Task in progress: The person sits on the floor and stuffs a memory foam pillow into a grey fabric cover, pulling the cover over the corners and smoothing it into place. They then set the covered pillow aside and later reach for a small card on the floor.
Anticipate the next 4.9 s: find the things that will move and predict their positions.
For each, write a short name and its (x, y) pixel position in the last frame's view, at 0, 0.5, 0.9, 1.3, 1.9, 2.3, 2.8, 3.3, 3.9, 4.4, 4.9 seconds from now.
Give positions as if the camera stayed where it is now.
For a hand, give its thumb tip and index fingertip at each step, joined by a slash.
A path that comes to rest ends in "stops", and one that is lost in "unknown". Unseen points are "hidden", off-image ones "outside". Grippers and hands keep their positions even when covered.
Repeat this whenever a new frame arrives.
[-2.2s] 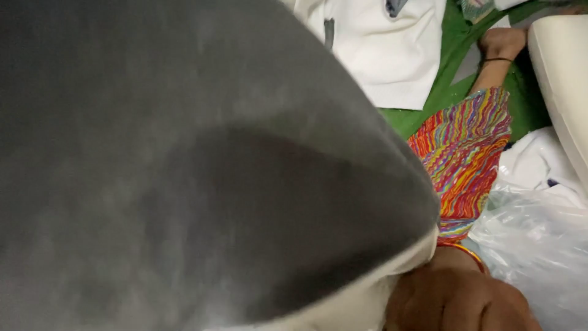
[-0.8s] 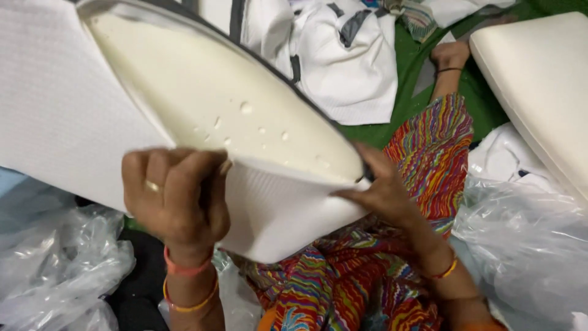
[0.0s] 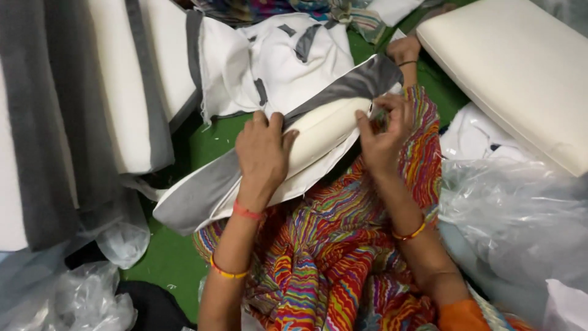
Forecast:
foam pillow in grey and white cover: (287, 147) (287, 160) (281, 154) (283, 150) (276, 150) (261, 147) (265, 150) (260, 150) (259, 152) (264, 152) (256, 150)
left hand: (302, 132)/(283, 114) (324, 133)/(323, 128) (311, 103)/(309, 105) (319, 135)/(319, 130) (339, 160)/(334, 139) (334, 156)/(322, 129) (314, 139)/(310, 135) (304, 142)/(306, 138) (304, 144)/(311, 133) (307, 146)/(313, 135) (305, 143)/(303, 134)
right hand: (363, 110)/(378, 95) (348, 126)/(381, 112) (339, 126)/(371, 112) (342, 117)/(372, 105) (352, 122)/(345, 126) (352, 133)/(352, 118) (327, 135)/(328, 124) (351, 105)/(366, 112) (363, 107)/(376, 114) (365, 102)/(378, 111) (310, 143)/(321, 147)

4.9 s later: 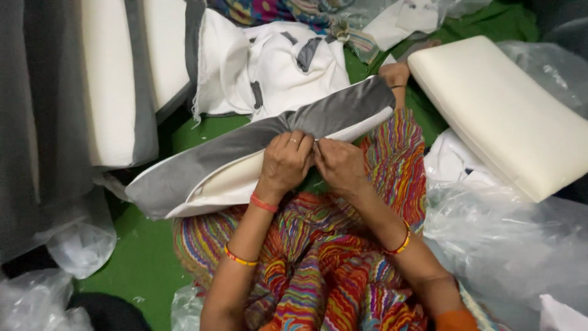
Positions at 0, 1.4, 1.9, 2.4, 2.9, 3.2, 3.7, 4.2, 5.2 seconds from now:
foam pillow in grey and white cover: (262, 152) (333, 132) (336, 140) (325, 142) (327, 140) (329, 140) (330, 136) (329, 137) (302, 108)
left hand: (311, 148)/(311, 139) (322, 166)/(317, 159) (333, 138)/(337, 127) (333, 172)/(319, 156) (319, 162)/(326, 153) (318, 167)/(340, 145) (317, 162)/(341, 139) (320, 161)/(336, 142) (292, 153)/(291, 144)
right hand: (314, 148)/(324, 152) (365, 109)/(359, 90) (338, 137)/(341, 107) (335, 125)/(331, 108) (359, 122)/(382, 121) (355, 129)/(373, 115) (376, 117)/(377, 116) (362, 120)/(367, 119) (327, 80)/(327, 84)

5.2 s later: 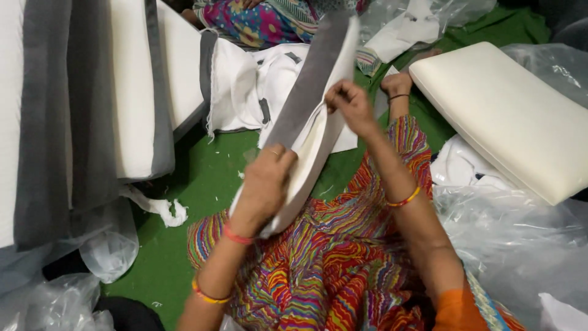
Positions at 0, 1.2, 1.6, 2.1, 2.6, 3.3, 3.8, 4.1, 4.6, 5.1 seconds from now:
foam pillow in grey and white cover: (303, 124) (296, 127) (290, 123) (295, 128) (322, 135) (340, 157) (321, 156) (315, 150) (296, 151) (295, 149)
left hand: (292, 168)/(291, 159) (273, 207)/(265, 200) (256, 212)/(251, 208) (234, 173)/(227, 187) (269, 203)/(268, 215) (292, 192)/(267, 201) (252, 174)/(228, 172) (235, 164)/(226, 174) (200, 186)/(185, 192) (217, 212)/(212, 210)
right hand: (328, 98)/(328, 101) (283, 164)/(288, 164) (259, 201)/(263, 199) (259, 206)/(263, 201) (266, 190)/(287, 175) (280, 173)/(301, 177) (235, 159)/(254, 163) (223, 159)/(246, 163) (212, 152)/(229, 155) (219, 146)/(242, 153)

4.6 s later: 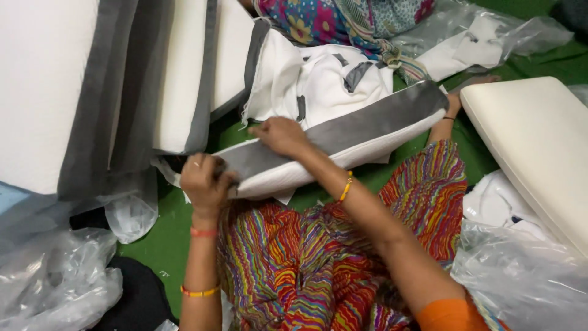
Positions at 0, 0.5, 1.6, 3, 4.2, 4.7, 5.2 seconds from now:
foam pillow in grey and white cover: (329, 145) (329, 143) (332, 146) (337, 166) (350, 193) (426, 173) (401, 164)
left hand: (233, 160)/(219, 164) (244, 187)/(240, 185) (270, 137)/(266, 147) (254, 148)/(237, 161) (314, 178)/(299, 188) (278, 182)/(280, 183) (269, 149)/(300, 148)
right hand: (250, 132)/(265, 139) (257, 127)/(277, 138) (263, 129)/(272, 138) (391, 116)/(407, 132) (468, 203)/(499, 144) (438, 189)/(492, 99) (338, 217)/(354, 118)

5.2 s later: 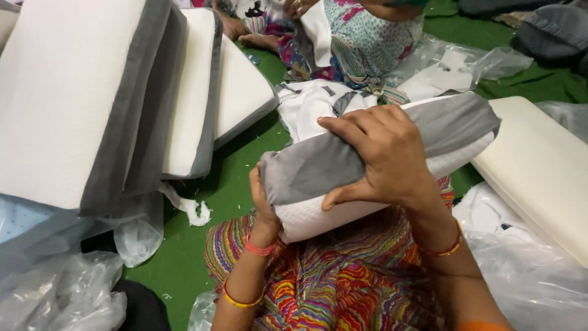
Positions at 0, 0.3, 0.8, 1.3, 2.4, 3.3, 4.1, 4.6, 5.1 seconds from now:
foam pillow in grey and white cover: (372, 165) (334, 174) (335, 160) (326, 160) (321, 156) (320, 151) (346, 180) (309, 145) (308, 148)
left hand: (256, 163)/(285, 163) (229, 147)/(254, 149) (209, 120)/(238, 134) (185, 137)/(194, 153) (180, 126)/(202, 127) (235, 162)/(220, 139) (281, 168)/(272, 178) (245, 127)/(218, 150) (325, 136)/(320, 133)
right hand: (318, 211)/(323, 124) (273, 204)/(282, 128) (269, 195)/(275, 114) (257, 182)/(267, 112) (245, 177)/(265, 110) (240, 165)/(257, 105) (301, 179)/(320, 166) (369, 108)/(386, 84) (371, 157)/(384, 101)

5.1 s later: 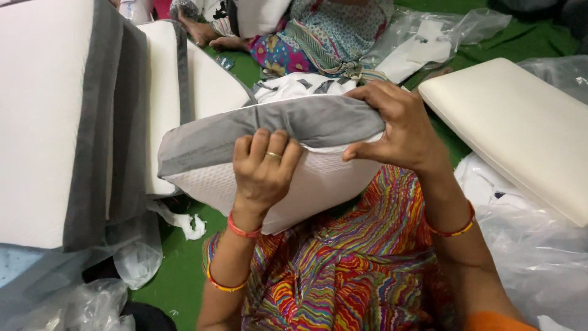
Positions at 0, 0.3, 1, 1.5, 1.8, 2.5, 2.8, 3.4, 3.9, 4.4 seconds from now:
foam pillow in grey and white cover: (276, 158) (275, 162) (280, 176) (279, 195) (267, 192) (249, 215) (237, 216) (196, 227) (215, 217) (314, 184)
left hand: (293, 143)/(287, 140) (299, 119)/(276, 113) (314, 130)/(302, 134) (309, 153)/(290, 162) (281, 134)/(273, 155) (172, 186)/(165, 197) (133, 179)/(139, 193) (159, 202)/(165, 187) (163, 183)/(147, 210) (238, 187)/(221, 181)
right hand: (341, 160)/(350, 98) (329, 170)/(347, 96) (348, 127)/(350, 120) (333, 158)/(340, 167) (324, 124)/(316, 140) (284, 139)/(292, 153) (273, 139)/(278, 159) (226, 269)/(193, 185) (289, 218)/(287, 171) (326, 192)/(309, 149)

